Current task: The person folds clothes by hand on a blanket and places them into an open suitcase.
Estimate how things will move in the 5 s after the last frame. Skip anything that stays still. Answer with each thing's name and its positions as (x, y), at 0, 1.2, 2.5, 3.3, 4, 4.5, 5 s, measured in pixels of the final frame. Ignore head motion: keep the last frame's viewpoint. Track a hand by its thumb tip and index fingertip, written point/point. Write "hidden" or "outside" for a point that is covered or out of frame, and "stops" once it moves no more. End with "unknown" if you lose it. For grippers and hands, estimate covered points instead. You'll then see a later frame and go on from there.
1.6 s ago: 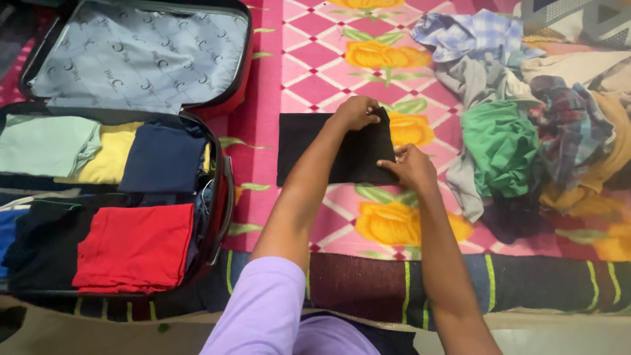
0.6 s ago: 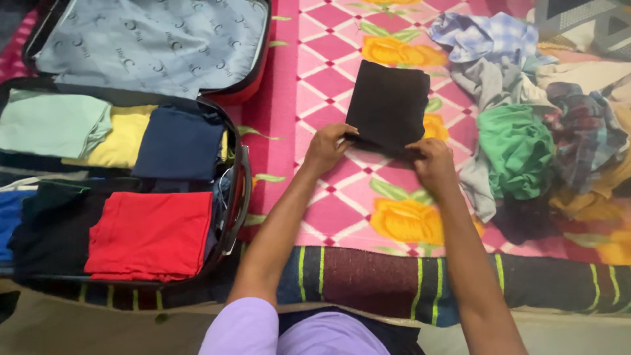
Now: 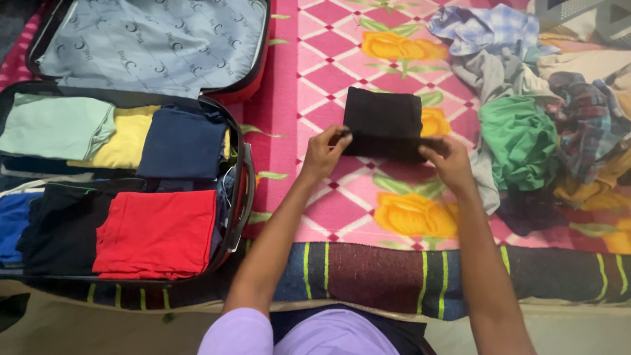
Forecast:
folded black garment: (383, 123) (390, 118) (396, 117) (380, 142) (368, 149) stops
left hand: (353, 143)/(352, 137) (360, 97)/(353, 90) (377, 144)/(383, 128) (348, 117)/(336, 97) (354, 147)/(350, 124) (323, 142)/(319, 122) (341, 141)/(324, 129)
right hand: (420, 156)/(419, 148) (422, 106)/(433, 95) (399, 152)/(415, 110) (411, 127)/(415, 117) (354, 151)/(363, 127) (413, 135)/(428, 126) (393, 143)/(414, 146)

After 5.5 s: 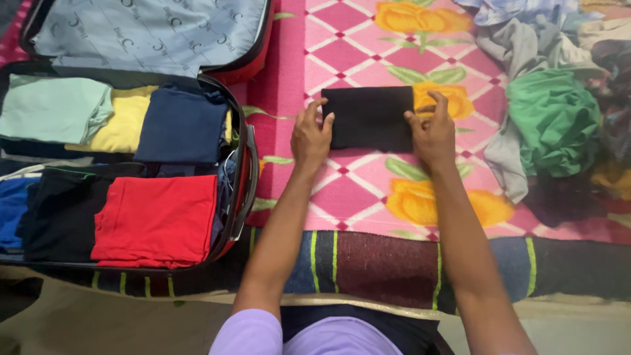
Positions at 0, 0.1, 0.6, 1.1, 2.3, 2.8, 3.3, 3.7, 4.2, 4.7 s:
folded black garment: (368, 118) (366, 117) (366, 118) (366, 115) (367, 116) (368, 120) (369, 120) (369, 115) (377, 109) (373, 120)
left hand: (336, 116)/(327, 99) (333, 113)/(322, 96) (360, 157)/(341, 108) (355, 128)/(349, 128) (355, 124)/(354, 110) (369, 162)/(356, 115) (338, 100)/(318, 97) (339, 100)/(325, 95) (333, 116)/(337, 107) (357, 125)/(359, 97)
right hand: (406, 115)/(429, 95) (409, 110)/(427, 90) (394, 127)/(402, 101) (414, 135)/(404, 123) (399, 119)/(401, 106) (376, 139)/(382, 109) (405, 98)/(418, 108) (400, 103)/(414, 95) (422, 113)/(418, 104) (363, 122)/(367, 97)

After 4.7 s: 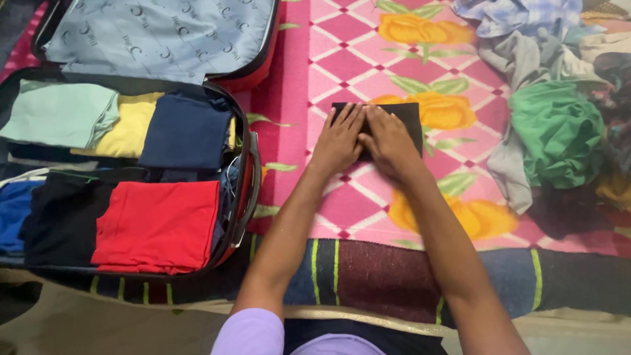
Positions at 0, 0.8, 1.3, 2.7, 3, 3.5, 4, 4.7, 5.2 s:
folded black garment: (378, 130) (382, 134) (389, 130) (192, 115) (185, 124) (181, 121) (153, 115) (72, 178) (136, 215)
left hand: (361, 135)/(363, 108) (339, 118)/(326, 119) (348, 118)/(339, 117) (155, 113)/(145, 83) (155, 119)/(142, 92) (138, 112)/(128, 89) (102, 108)/(91, 84) (32, 204)/(9, 176) (85, 229)/(86, 192)
right hand: (367, 133)/(372, 108) (439, 112)/(439, 129) (415, 123)/(432, 128) (225, 110)/(225, 91) (212, 121)/(218, 102) (210, 120)/(214, 100) (174, 114)/(175, 90) (108, 141)/(100, 128) (191, 201)/(180, 189)

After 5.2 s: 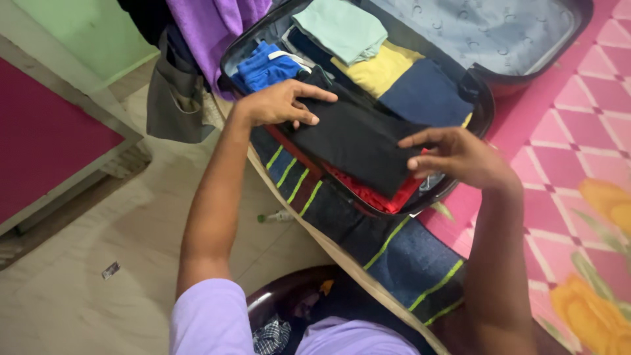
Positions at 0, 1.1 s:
folded black garment: (355, 141) (361, 153)
left hand: (315, 123)/(335, 99) (355, 181)/(353, 101)
right hand: (410, 163)/(401, 147) (365, 188)/(388, 140)

